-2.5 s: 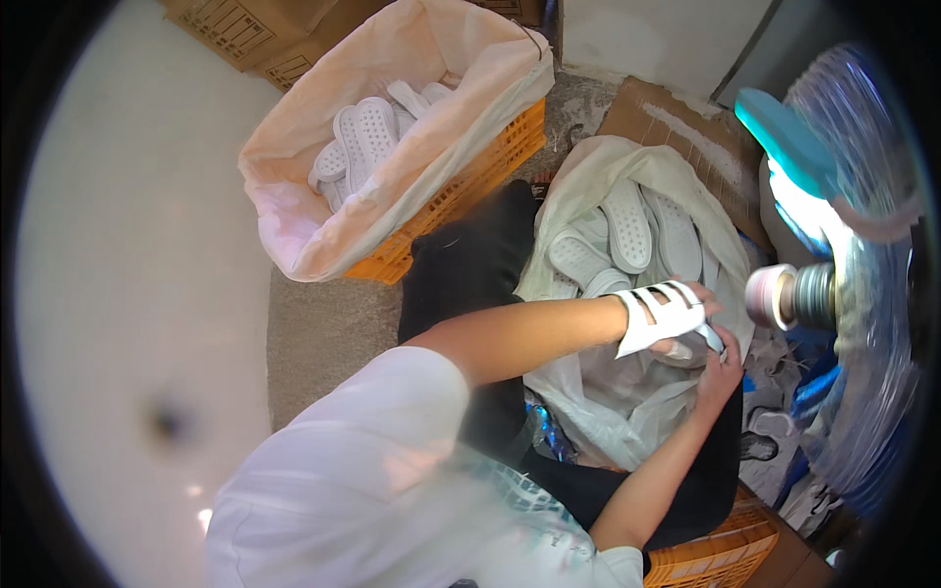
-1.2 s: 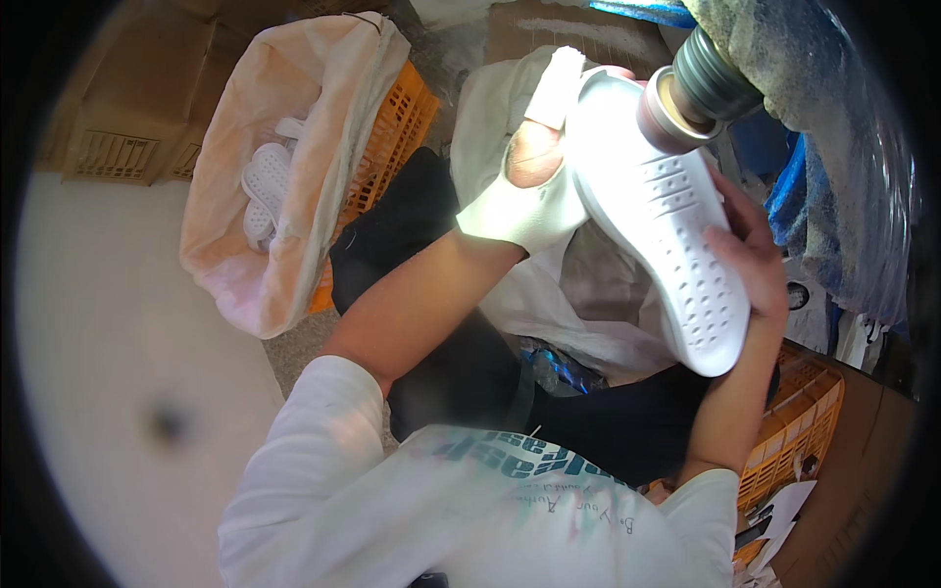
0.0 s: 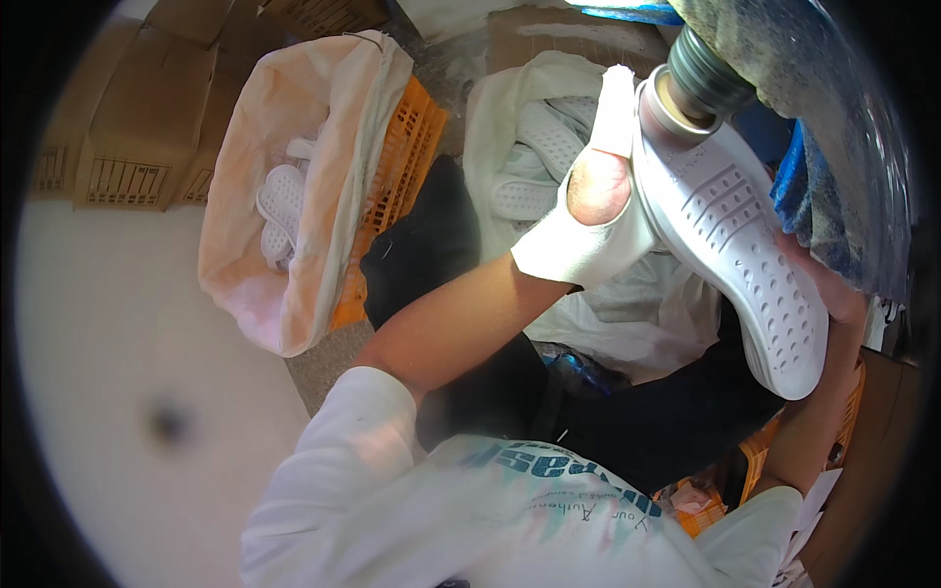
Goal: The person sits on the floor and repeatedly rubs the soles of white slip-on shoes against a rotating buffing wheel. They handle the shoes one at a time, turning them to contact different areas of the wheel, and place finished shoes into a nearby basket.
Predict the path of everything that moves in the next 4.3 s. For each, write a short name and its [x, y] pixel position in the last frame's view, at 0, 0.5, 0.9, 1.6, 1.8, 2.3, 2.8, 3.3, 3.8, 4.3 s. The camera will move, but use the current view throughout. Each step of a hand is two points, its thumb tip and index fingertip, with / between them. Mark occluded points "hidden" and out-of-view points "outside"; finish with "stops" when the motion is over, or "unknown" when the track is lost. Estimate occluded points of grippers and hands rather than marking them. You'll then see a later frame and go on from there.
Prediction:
white shoe sole: [731, 243] [689, 248] [648, 172] [719, 148] [720, 210] [680, 217] [650, 119] [595, 88] [615, 193] [672, 252]
left hand: [585, 86]/[695, 98] [611, 106]/[655, 83] [629, 115]/[638, 60] [644, 107]/[637, 67] [617, 84]/[644, 78] [615, 89]/[657, 90] [553, 14]/[588, 13] [505, 8]/[539, 8] [583, 103]/[622, 102] [586, 79]/[640, 79]
right hand: [783, 242]/[787, 212] [746, 244]/[735, 217] [720, 123]/[706, 97] [816, 205]/[816, 174] [779, 315]/[793, 290] [699, 352]/[712, 284] [737, 193]/[708, 139] [669, 161]/[658, 114] [628, 332]/[687, 250] [738, 416]/[742, 327]

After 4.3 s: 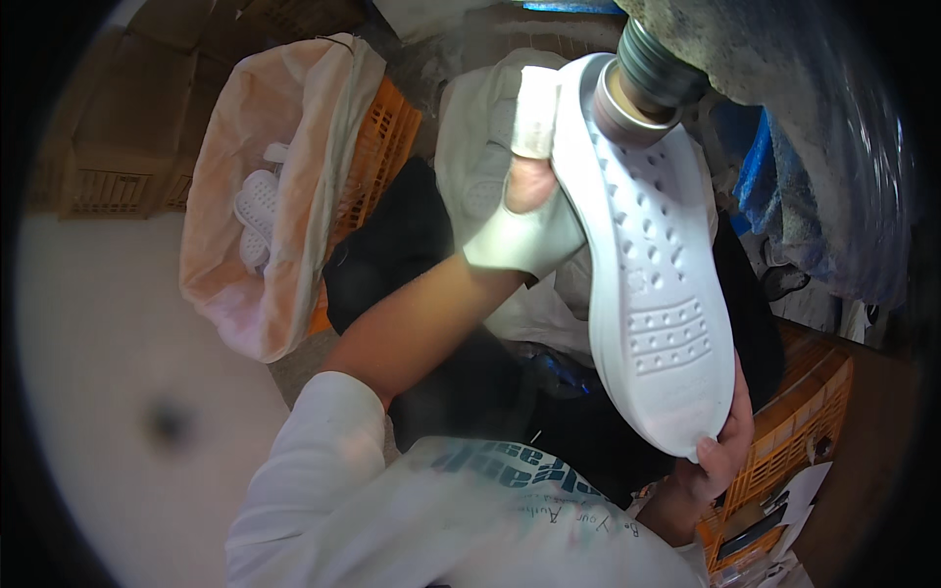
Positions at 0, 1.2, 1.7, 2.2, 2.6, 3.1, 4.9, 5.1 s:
white shoe sole: [650, 257] [226, 290] hidden hidden hidden hidden hidden hidden
white shoe sole: hidden [567, 253] [617, 198] [629, 159] [677, 217] [690, 231] [615, 158] [621, 132]
left hand: [552, 82]/[612, 79] [485, 80]/[525, 78] [512, 74]/[553, 69] [462, 25]/[528, 12] [555, 99]/[611, 73] [576, 81]/[659, 85] [578, 127]/[571, 51] [585, 95]/[574, 17]
right hand: [714, 434]/[722, 338] [597, 226]/[594, 197] [695, 323]/[712, 291] [731, 283]/[737, 256] [732, 225]/[726, 160] [764, 232]/[758, 183] [695, 116]/[692, 89] [725, 81]/[717, 48]

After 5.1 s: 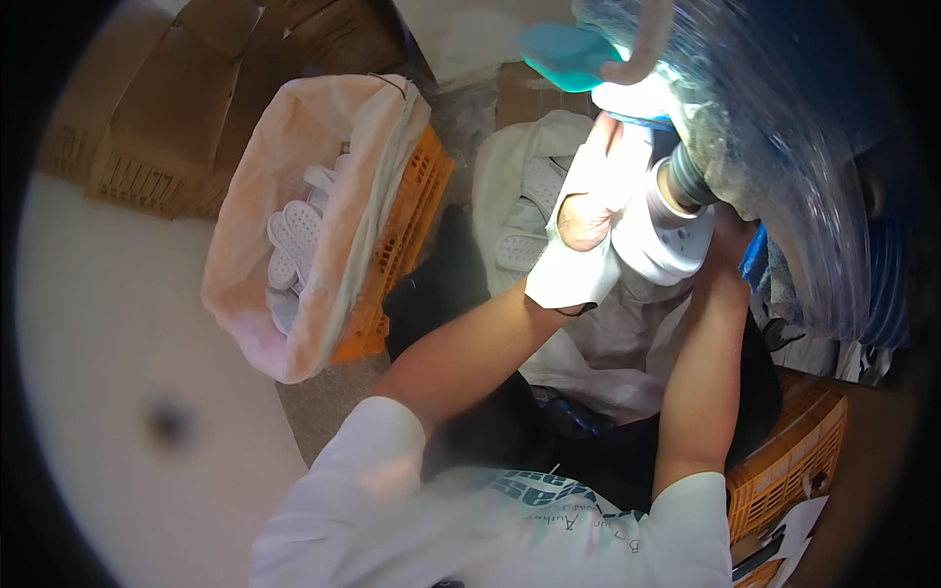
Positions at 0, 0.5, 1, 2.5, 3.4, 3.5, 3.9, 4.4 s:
white shoe sole: [659, 213] [704, 252] [665, 280] [663, 299] [325, 176] [266, 206] [292, 271] [292, 271]
white shoe sole: [520, 251] [520, 251] [520, 251] hidden [555, 257] [570, 262] [593, 293] [648, 239]
left hand: [637, 184]/[626, 106] [622, 165]/[648, 144] [627, 179]/[659, 164] [611, 194]/[638, 158] [403, 140]/[437, 117] [414, 136]/[453, 120] [545, 162]/[548, 161] [563, 134]/[595, 122]
right hand: [738, 166]/[734, 134] [783, 316]/[795, 298] [683, 398]/[706, 333] [722, 428]/[734, 364] [573, 266]/[577, 265] [552, 267]/[554, 269] [603, 295]/[596, 292] [724, 320]/[725, 294]

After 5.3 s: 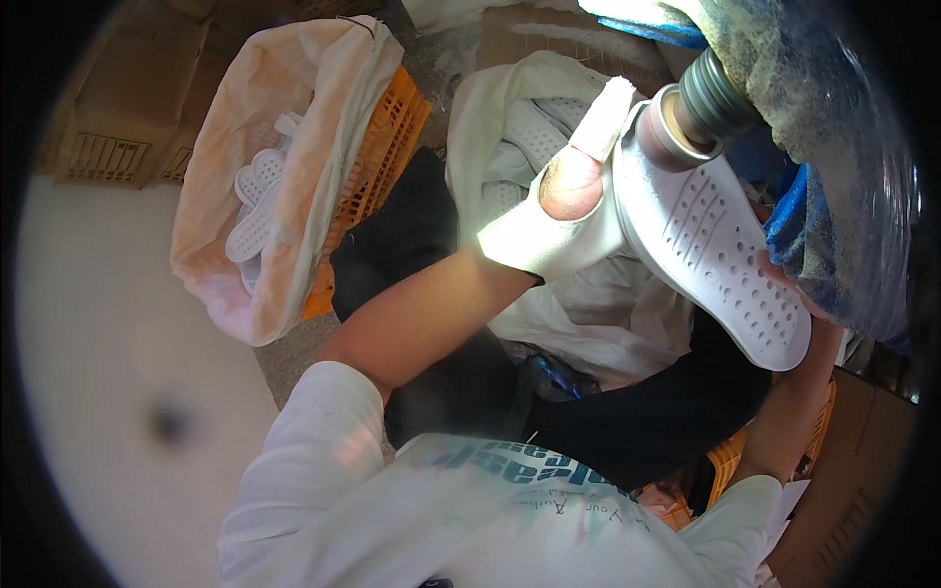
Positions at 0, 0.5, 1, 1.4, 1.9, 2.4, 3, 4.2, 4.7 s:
white shoe sole: [709, 243] [710, 243] [706, 251] [692, 251] [646, 215] [665, 159] [690, 238] [591, 97] [591, 202]
left hand: [597, 78]/[685, 100] [634, 75]/[702, 98] [597, 91]/[691, 115] [630, 90]/[698, 100] [634, 125]/[649, 96] [635, 85]/[643, 34] [636, 92]/[678, 89] [540, 24]/[566, 24] [528, 73]/[566, 72]
right hand: [790, 226]/[775, 179] [765, 264]/[751, 224] [767, 273]/[778, 239] [754, 276]/[733, 241] [734, 183]/[725, 152] [766, 136]/[760, 97] [694, 387]/[723, 333] [681, 174]/[682, 142] [650, 360]/[676, 283]

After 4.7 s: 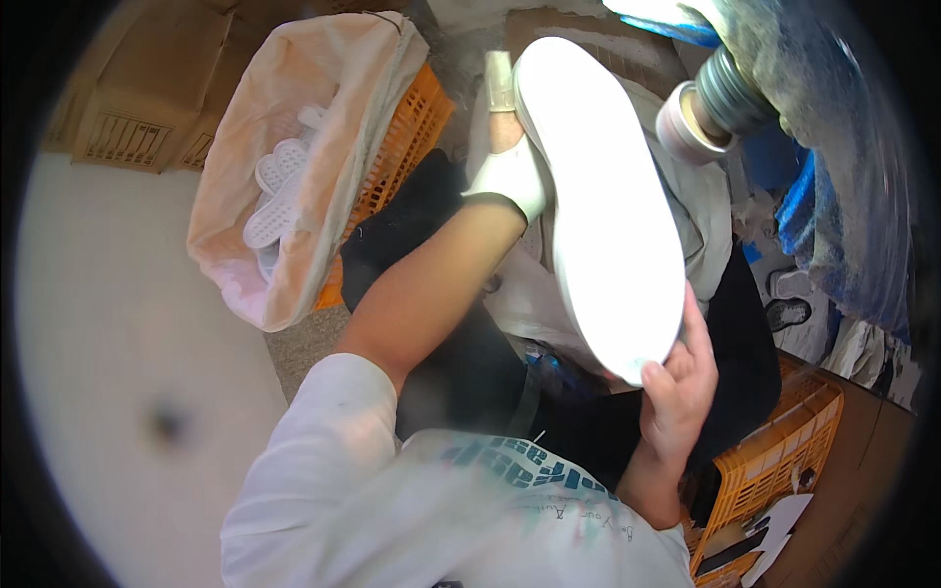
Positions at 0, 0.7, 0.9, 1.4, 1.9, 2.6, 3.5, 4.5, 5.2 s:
white shoe sole: [606, 206] [656, 124] [541, 96] [250, 180] stops
white shoe sole: hidden hidden hidden hidden [672, 300] [732, 253] [720, 262] [716, 262] [670, 54]
left hand: [544, 76]/[582, 76] [503, 43]/[560, 40] [428, 45]/[481, 30] [435, 37]/[492, 29] [668, 255]/[689, 216] [611, 90]/[661, 94] [634, 90]/[706, 117] [633, 114]/[697, 112] outside
right hand: [653, 364]/[684, 290] [724, 259]/[698, 210] [613, 208]/[599, 196] [517, 261]/[513, 266] [700, 234]/[713, 213] [797, 340]/[796, 314] [789, 261]/[778, 209] [769, 294]/[766, 265] [757, 13]/[728, 29]

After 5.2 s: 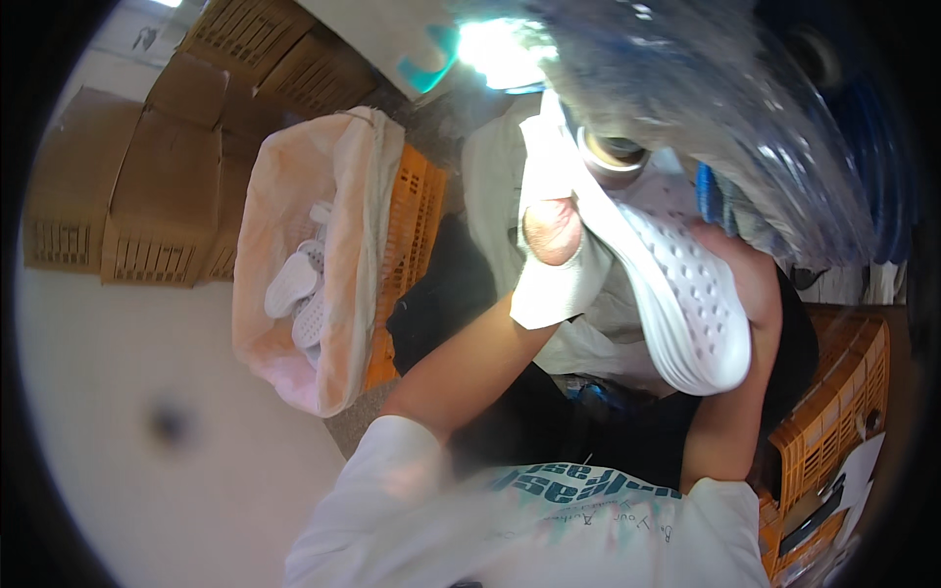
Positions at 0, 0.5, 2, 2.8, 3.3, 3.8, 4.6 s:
white shoe sole: [662, 257] [641, 173] [662, 178] [608, 171] [708, 287] [568, 162] [285, 211]
left hand: [604, 204]/[605, 159] [604, 140]/[586, 72] [600, 111]/[615, 108] [564, 138]/[585, 127] [655, 184]/[681, 175] [456, 134]/[487, 114] [592, 186]/[579, 181]
right hand: [705, 231]/[688, 218] [704, 107]/[691, 82] [734, 241]/[708, 207] [693, 277]/[683, 218] [761, 405]/[755, 344] [662, 240]/[636, 216] [695, 317]/[692, 285]

